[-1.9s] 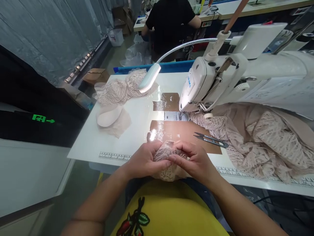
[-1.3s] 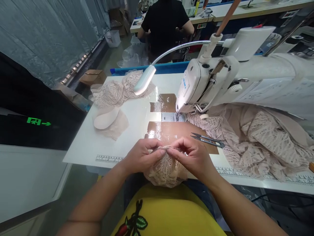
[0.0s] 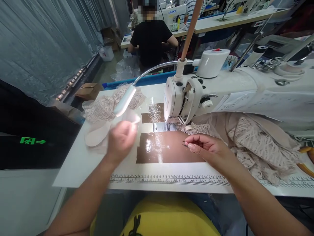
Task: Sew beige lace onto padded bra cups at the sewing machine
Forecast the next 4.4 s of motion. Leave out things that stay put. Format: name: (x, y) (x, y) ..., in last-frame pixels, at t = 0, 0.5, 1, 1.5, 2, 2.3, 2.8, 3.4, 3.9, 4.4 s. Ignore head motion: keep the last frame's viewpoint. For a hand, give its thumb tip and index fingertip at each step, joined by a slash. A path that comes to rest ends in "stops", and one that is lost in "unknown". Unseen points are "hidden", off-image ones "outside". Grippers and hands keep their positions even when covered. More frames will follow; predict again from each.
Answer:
padded bra cup with beige lace: (128, 123) (154, 137) (154, 133) (155, 130) (153, 129) (153, 134) (162, 159) (159, 153) (156, 145) (152, 144)
left hand: (135, 126)/(134, 134) (172, 147)/(169, 153) (168, 137)/(170, 136) (167, 135)/(170, 130) (163, 133)/(166, 125) (155, 143)/(164, 138) (168, 147)/(172, 142) (162, 142)/(169, 130) (160, 142)/(168, 138) (162, 148)/(162, 150)
right hand: (190, 144)/(186, 141) (179, 145)/(173, 146) (180, 138)/(170, 134) (181, 139)/(170, 134) (182, 140)/(169, 134) (179, 139)/(170, 135) (178, 139)/(170, 135) (178, 138)/(170, 135) (178, 138)/(172, 137) (179, 148)/(172, 145)

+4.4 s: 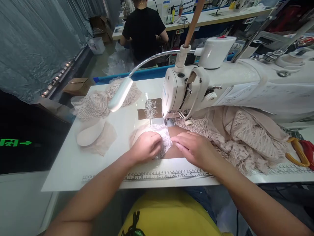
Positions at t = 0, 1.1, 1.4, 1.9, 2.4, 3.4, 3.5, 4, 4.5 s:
padded bra cup with beige lace: (150, 141) (150, 140) (149, 140) (149, 141) (149, 139) (146, 125) (146, 124) (146, 123) (151, 138)
left hand: (160, 144)/(161, 147) (167, 150)/(170, 145) (165, 145)/(168, 137) (163, 141)/(166, 134) (158, 138)/(166, 131) (159, 131)/(166, 128) (158, 129)/(166, 126) (157, 128)/(165, 122) (156, 130)/(155, 131)
right hand: (178, 144)/(170, 141) (184, 149)/(172, 144) (183, 149)/(171, 145) (181, 149)/(171, 145) (181, 147)/(172, 145) (176, 134)/(167, 130) (175, 132)/(166, 129) (176, 132)/(165, 128) (176, 132)/(169, 130)

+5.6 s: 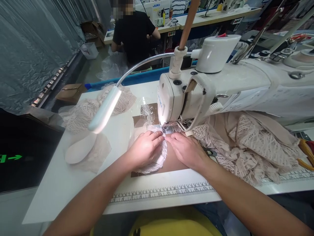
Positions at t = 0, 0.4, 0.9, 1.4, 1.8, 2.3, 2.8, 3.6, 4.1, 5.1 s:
padded bra cup with beige lace: (149, 149) (147, 149) (146, 153) (148, 151) (148, 150) (147, 144) (149, 143) (148, 144) (150, 141) (149, 144)
left hand: (161, 145)/(166, 137) (134, 138)/(130, 144) (148, 147)/(149, 141) (149, 148)/(150, 142) (149, 147)/(149, 143) (146, 141)/(145, 134) (154, 141)/(158, 139) (161, 148)/(166, 141) (157, 142)/(159, 134) (154, 143)/(153, 142)
right hand: (173, 142)/(166, 140) (165, 165)/(162, 160) (166, 168)/(164, 166) (174, 148)/(166, 148) (173, 147)/(165, 146) (169, 152)/(162, 149) (167, 159)/(162, 156) (173, 143)/(166, 141) (173, 142)/(165, 138) (168, 149)/(164, 144)

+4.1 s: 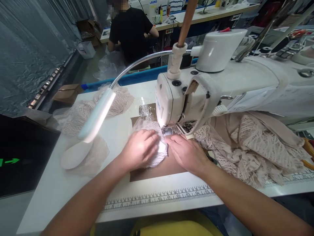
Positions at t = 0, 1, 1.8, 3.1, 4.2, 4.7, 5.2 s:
padded bra cup with beige lace: (149, 144) (148, 147) (148, 141) (147, 138) (145, 137) stops
left hand: (156, 145)/(158, 136) (153, 146)/(152, 144) (147, 141)/(146, 134) (146, 139)/(145, 132) (153, 146)/(155, 146) (159, 152)/(163, 144) (161, 152)/(164, 142)
right hand: (172, 144)/(165, 140) (167, 152)/(163, 146) (174, 144)/(164, 139) (173, 143)/(163, 138) (173, 146)/(164, 142) stops

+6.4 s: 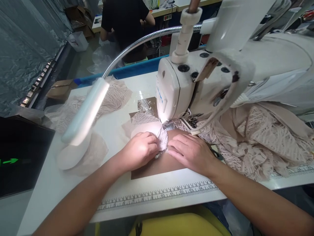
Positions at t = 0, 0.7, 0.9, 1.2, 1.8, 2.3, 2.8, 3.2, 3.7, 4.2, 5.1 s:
padded bra cup with beige lace: (147, 132) (147, 134) (147, 134) (147, 134) (146, 132) (146, 133) (145, 131) (145, 130) (143, 129) (143, 129) (140, 124)
left hand: (161, 150)/(161, 151) (162, 157)/(164, 153) (164, 155)/(160, 156) (164, 155)/(161, 156) (166, 148)/(166, 141) (162, 145)/(165, 137) (162, 141)/(162, 130) (157, 144)/(164, 137) (159, 141)/(162, 132) (160, 147)/(165, 142) (159, 140)/(163, 130)
right hand: (170, 148)/(171, 147) (171, 148)/(170, 148) (170, 148)/(167, 147) (169, 147)/(167, 149) (171, 153)/(167, 153) (172, 153)/(167, 152) (173, 145)/(167, 143) (176, 143)/(166, 139) (176, 138)/(166, 132) (175, 141)/(165, 138) (176, 139)/(165, 134)

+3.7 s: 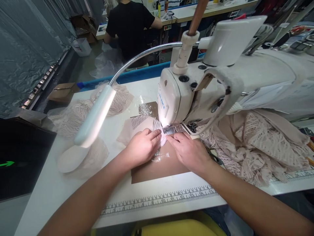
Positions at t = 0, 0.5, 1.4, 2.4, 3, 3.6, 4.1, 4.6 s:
padded bra cup with beige lace: (144, 133) (144, 133) (141, 128) (128, 122) stops
padded bra cup with beige lace: (80, 156) (80, 156) (80, 156) (80, 156) (155, 196) (159, 166) (160, 165) (158, 161)
left hand: (160, 144)/(162, 136) (161, 151)/(166, 146) (160, 144)/(164, 134) (94, 137)/(84, 127) (146, 186)/(150, 153) (158, 143)/(159, 139) (165, 152)/(165, 138) (166, 150)/(165, 134)
right hand: (176, 142)/(167, 136) (175, 145)/(166, 142) (176, 143)/(165, 138) (175, 145)/(166, 140) (177, 150)/(171, 150) (170, 158)/(176, 161) (170, 148)/(166, 141) (171, 146)/(167, 141)

